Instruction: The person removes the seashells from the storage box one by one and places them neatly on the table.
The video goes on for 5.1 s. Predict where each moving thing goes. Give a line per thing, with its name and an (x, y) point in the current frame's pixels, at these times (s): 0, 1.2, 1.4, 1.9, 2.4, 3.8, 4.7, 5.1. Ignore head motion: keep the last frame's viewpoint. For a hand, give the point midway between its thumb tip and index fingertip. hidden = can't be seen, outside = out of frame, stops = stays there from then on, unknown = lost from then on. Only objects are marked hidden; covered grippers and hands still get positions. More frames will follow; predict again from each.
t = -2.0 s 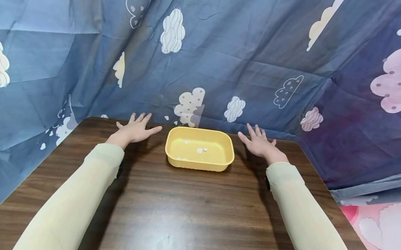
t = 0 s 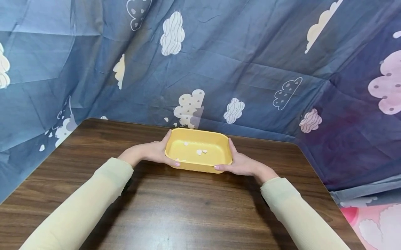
right hand: (229, 151) (232, 147) (232, 148) (231, 152) (232, 151) (206, 138) (205, 148) (204, 150)

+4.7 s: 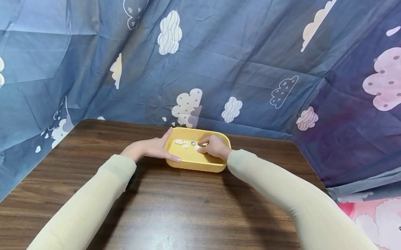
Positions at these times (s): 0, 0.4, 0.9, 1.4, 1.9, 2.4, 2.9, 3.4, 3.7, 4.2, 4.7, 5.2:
white seashell: (198, 147) (198, 147) (200, 139) (192, 136) (169, 176) (162, 187) (159, 192) stops
right hand: (204, 147) (202, 149) (205, 141) (196, 137) (173, 177) (166, 188) (163, 192) (162, 192) (163, 192) (175, 159) (188, 132) (186, 135)

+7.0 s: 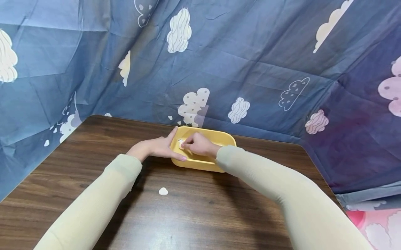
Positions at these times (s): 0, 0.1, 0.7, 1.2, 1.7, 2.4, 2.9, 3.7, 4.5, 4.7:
white seashell: (181, 147) (183, 149) (187, 154) (187, 155) (188, 155) (197, 136) (184, 176) (178, 192) stops
right hand: (188, 147) (190, 149) (195, 154) (193, 156) (195, 157) (202, 139) (187, 180) (182, 194) (185, 176) (192, 159)

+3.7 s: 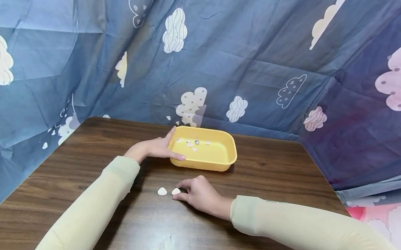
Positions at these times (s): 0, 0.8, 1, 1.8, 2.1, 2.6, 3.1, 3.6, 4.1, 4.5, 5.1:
small white seashell: (195, 149) (195, 149) (195, 149) (195, 149) (195, 149) (195, 150) (193, 152) (195, 150) (201, 141) (196, 160) (188, 189)
right hand: (180, 194) (183, 175) (190, 158) (199, 149) (201, 151) (200, 151) (198, 153) (200, 151) (206, 143) (201, 162) (193, 192)

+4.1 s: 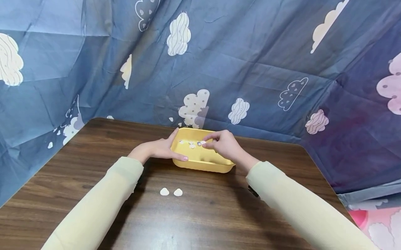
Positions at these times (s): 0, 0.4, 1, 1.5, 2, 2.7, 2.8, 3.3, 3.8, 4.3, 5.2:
small white seashell: (203, 142) (198, 160) (190, 189) (188, 192) stops
right hand: (209, 144) (203, 162) (195, 192) (193, 194) (193, 194) (194, 194) (195, 193) (195, 194) (196, 186) (205, 158) (203, 132)

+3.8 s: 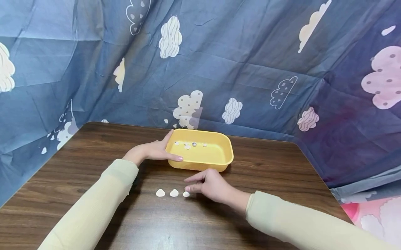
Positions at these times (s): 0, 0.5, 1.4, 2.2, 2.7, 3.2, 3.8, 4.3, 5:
right hand: (191, 185) (199, 157) (197, 132) (194, 144) (193, 148) (196, 148) (195, 150) (193, 151) (194, 146)

